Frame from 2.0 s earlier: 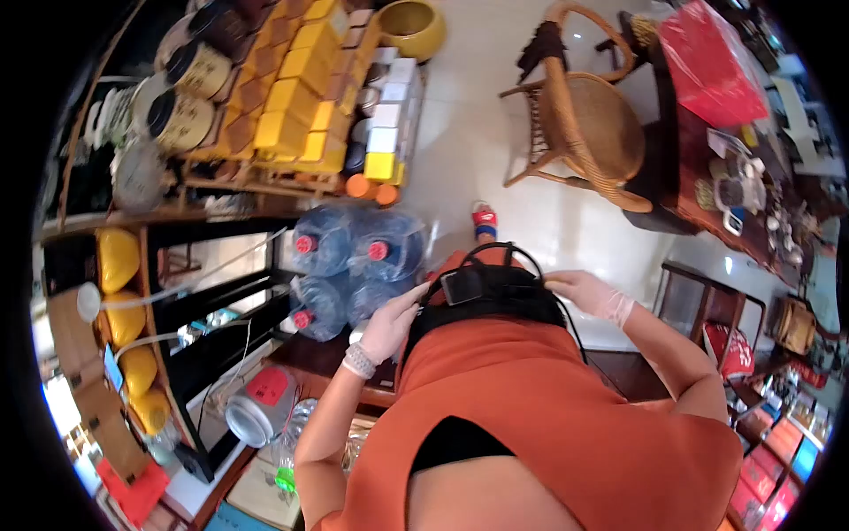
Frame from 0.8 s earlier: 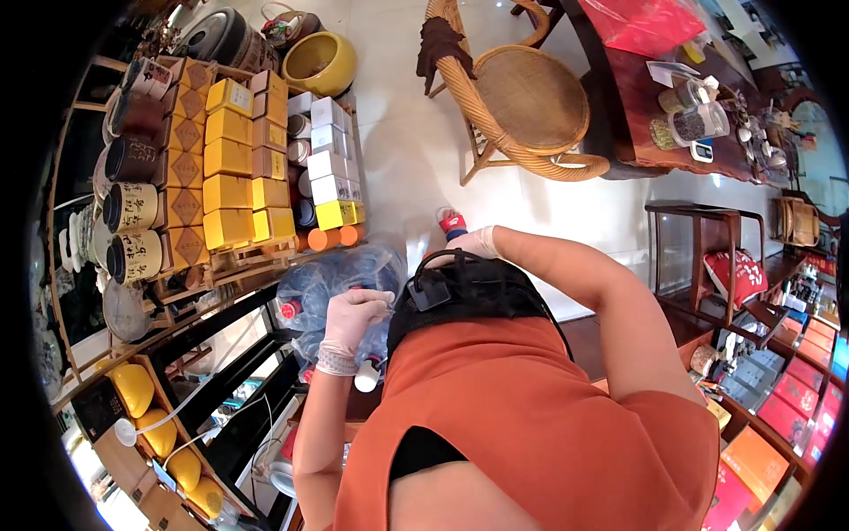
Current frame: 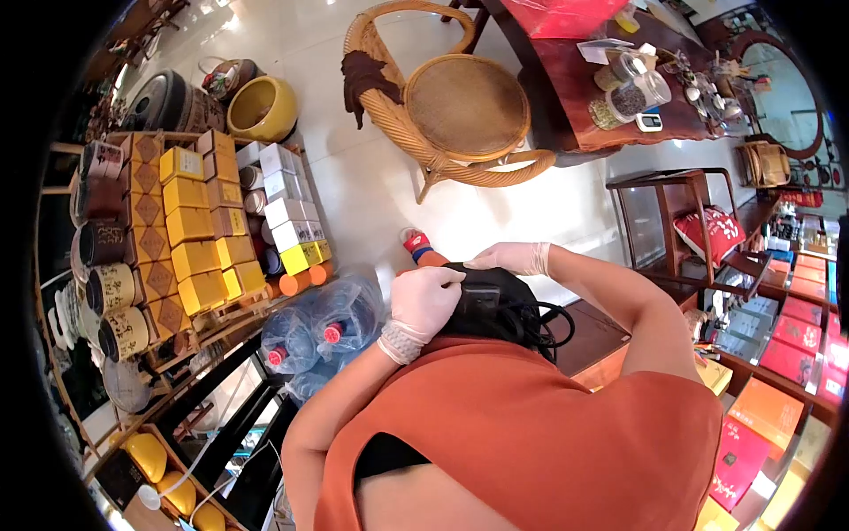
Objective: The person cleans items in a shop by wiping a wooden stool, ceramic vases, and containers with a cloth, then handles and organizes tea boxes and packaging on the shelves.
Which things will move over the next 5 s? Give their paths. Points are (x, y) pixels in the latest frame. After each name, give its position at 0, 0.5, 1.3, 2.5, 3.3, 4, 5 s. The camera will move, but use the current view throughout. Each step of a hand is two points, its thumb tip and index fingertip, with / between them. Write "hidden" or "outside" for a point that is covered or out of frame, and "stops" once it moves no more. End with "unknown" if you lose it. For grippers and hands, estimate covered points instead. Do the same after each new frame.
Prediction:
left hand: (455, 281)/(459, 275) (467, 271)/(471, 263) (442, 269)/(447, 259) (456, 262)/(459, 254) (355, 371)/(356, 367) (351, 337)/(348, 351) (304, 34)/(310, 46)
right hand: (467, 264)/(466, 277) (526, 289)/(504, 271) (509, 312)/(497, 265) (513, 291)/(499, 255) (457, 254)/(445, 253) (454, 202)/(471, 215) (352, 77)/(365, 71)

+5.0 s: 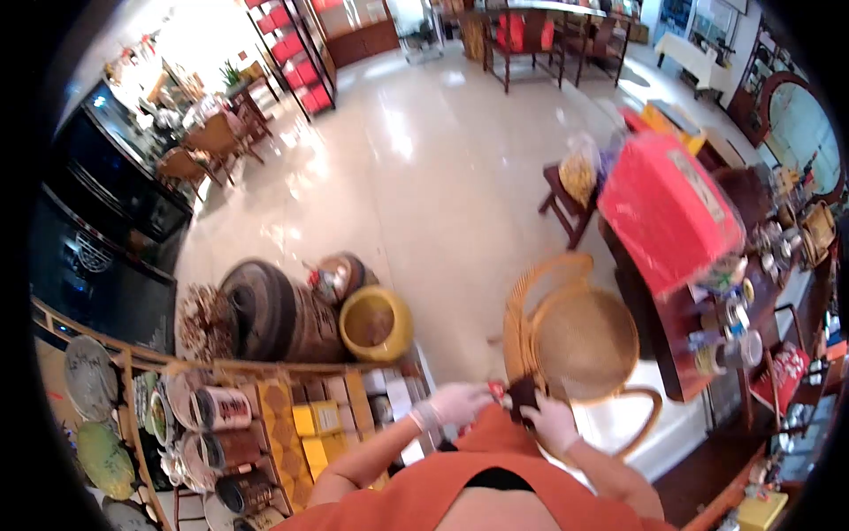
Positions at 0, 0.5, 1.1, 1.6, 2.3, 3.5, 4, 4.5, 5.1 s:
dark brown cloth: (523, 396) (518, 278) (431, 146) (473, 78) (507, 45) (664, 83) (697, 83) (725, 103) (762, 128)
left hand: (492, 400)/(490, 395) (517, 270)/(529, 282) (432, 124)/(440, 135) (425, 84)/(426, 88) (511, 34)/(508, 40) (638, 47)/(636, 49) (657, 63)/(653, 64) (685, 75)/(681, 75) (741, 108)/(739, 110)
right hand: (525, 415)/(532, 400) (520, 247)/(520, 242) (440, 135)/(446, 131) (468, 65)/(468, 74) (517, 41)/(523, 43) (670, 80)/(666, 81) (701, 80)/(698, 81) (731, 101)/(729, 103) (764, 125)/(763, 126)

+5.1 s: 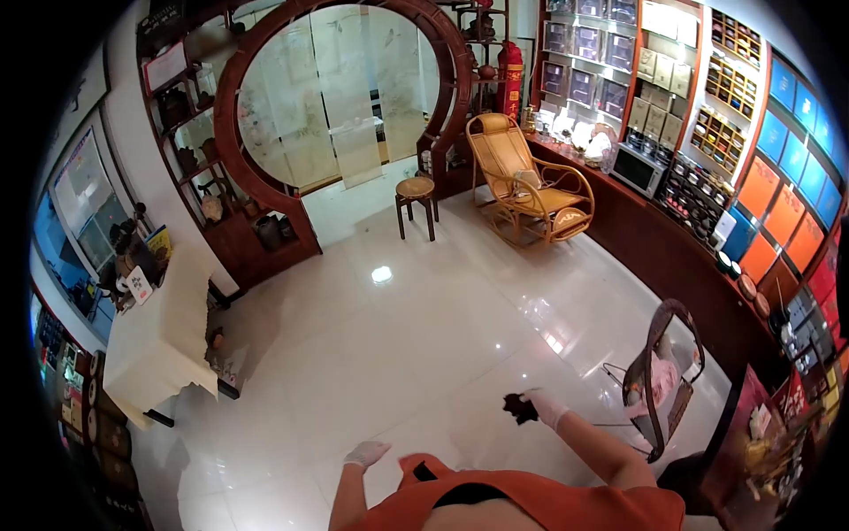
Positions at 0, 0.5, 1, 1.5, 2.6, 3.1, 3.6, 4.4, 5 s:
dark brown cloth: (520, 408) (456, 255) (458, 189) (431, 167) (456, 170) (408, 162) (394, 215) (379, 451) outside
round wooden stool: (415, 196) (415, 196) (415, 196) (415, 196) (404, 183) (390, 175) (418, 250) (452, 465) outside
left hand: (387, 446)/(382, 446) (326, 341)/(322, 355) (386, 209)/(382, 217) (381, 180)/(377, 189) (398, 171)/(396, 180) (388, 148)/(383, 156) (432, 226)/(430, 239) (481, 438)/(488, 447) outside
right hand: (521, 399)/(512, 400) (460, 244)/(449, 250) (461, 183)/(453, 188) (434, 163)/(429, 168) (455, 167)/(454, 171) (402, 161)/(398, 168) (398, 218)/(398, 225) (394, 457)/(394, 466) outside

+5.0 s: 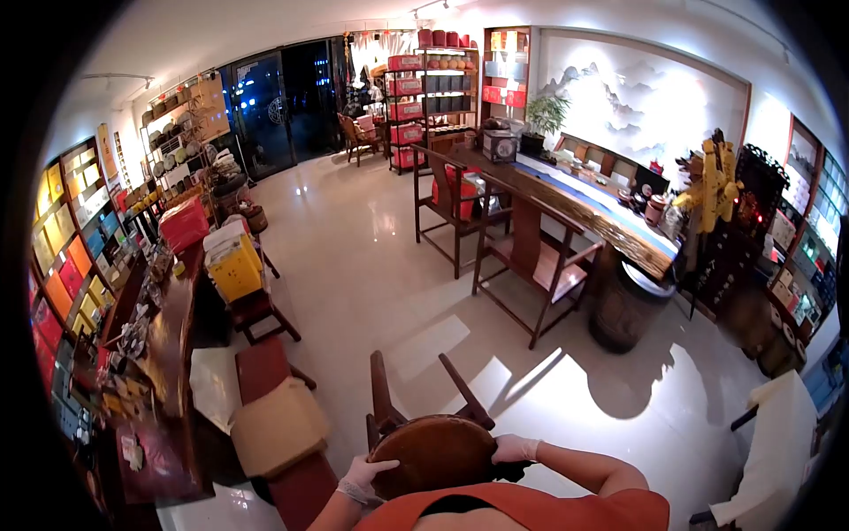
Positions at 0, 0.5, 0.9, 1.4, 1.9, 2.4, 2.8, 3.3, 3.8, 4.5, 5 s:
dark brown cloth: (509, 469) (419, 304) (389, 243) (376, 189) (375, 163) (399, 148) (412, 138) (433, 132) (455, 129) (475, 143) (478, 148)
round wooden stool: (431, 453) (365, 303) (351, 236) (349, 189) (356, 161) (385, 145) (401, 136) (428, 130) (450, 130) (471, 144) (475, 147)
left hand: (396, 464)/(393, 456) (339, 309)/(338, 309) (330, 232)/(330, 237) (335, 189)/(334, 192) (345, 158)/(345, 161) (375, 141)/(375, 144) (394, 131)/(395, 133) (422, 124)/(424, 127) (444, 126)/(443, 130) (471, 139)/(470, 143) (475, 141)/(474, 144)
right hand: (494, 462)/(493, 456) (406, 297)/(405, 299) (381, 236)/(383, 240) (371, 185)/(374, 189) (372, 160)/(374, 163) (396, 145)/(398, 149) (412, 135)/(413, 139) (434, 130)/(435, 133) (456, 128)/(457, 130) (476, 142)/(477, 145) (480, 147)/(481, 150)

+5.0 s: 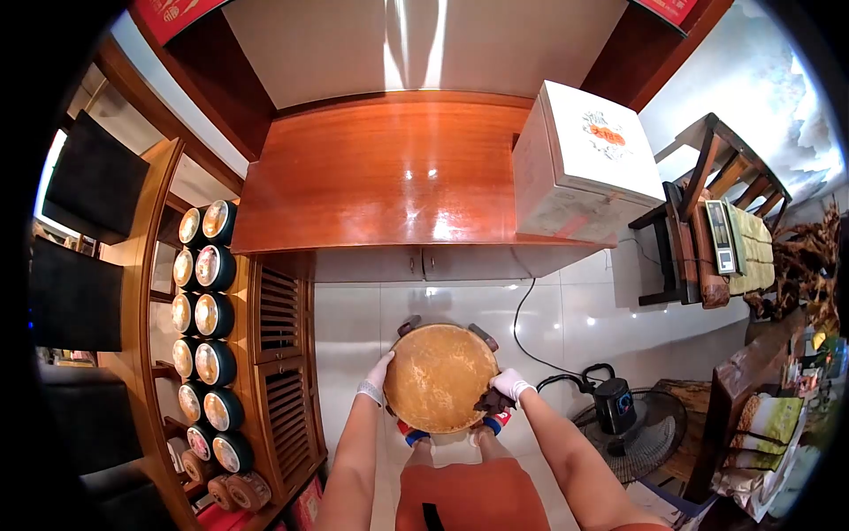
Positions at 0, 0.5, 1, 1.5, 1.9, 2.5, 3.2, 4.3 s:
dark brown cloth: (495, 400) (480, 410) (636, 471) (687, 438) (569, 453) (626, 486) (769, 249) hidden
left hand: (394, 350)/(404, 356) (413, 403)/(431, 395) (688, 483)/(675, 489) unknown
right hand: (488, 381)/(495, 380) (482, 416)/(479, 396) (680, 421)/(674, 383) (719, 402)/(699, 405) (623, 422)/(593, 414) (690, 451)/(637, 432) (791, 264)/(790, 222) unknown

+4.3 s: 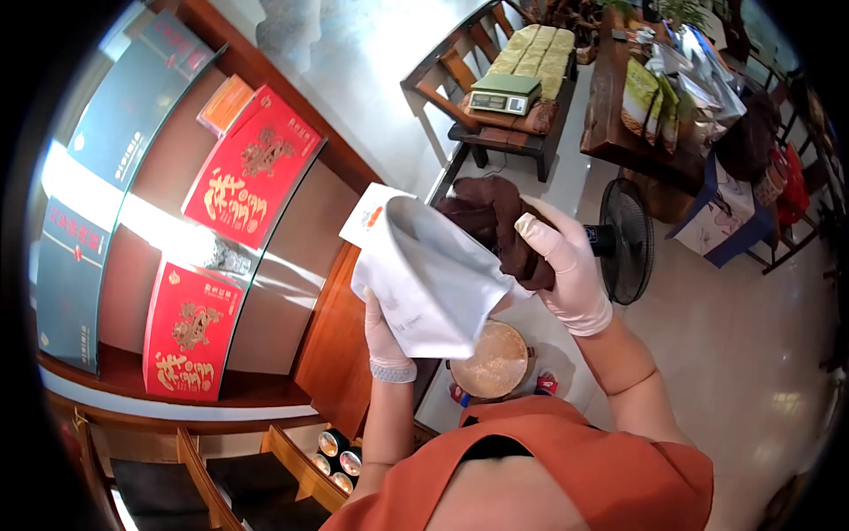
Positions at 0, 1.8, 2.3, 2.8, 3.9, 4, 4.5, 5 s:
dark brown cloth: (501, 226) (776, 245) (779, 252) (808, 184) (768, 232) (743, 223) (571, 223) (453, 295)
white paper tea pouch: (427, 279) (721, 210) (757, 206) (788, 159) hidden hidden hidden hidden
left hand: (366, 292)/(393, 267) (765, 222)/(770, 211) (760, 174)/(755, 174) (791, 157)/(787, 155) (714, 335)/(698, 337) (699, 349)/(683, 352) (583, 363)/(571, 370) (506, 380)/(509, 392)
right hand: (531, 217)/(496, 199) (773, 265)/(776, 243) (780, 232)/(778, 226) (807, 174)/(807, 165) (769, 204)/(752, 218) (749, 191)/(728, 205) (560, 188)/(542, 215) (424, 272)/(428, 298)

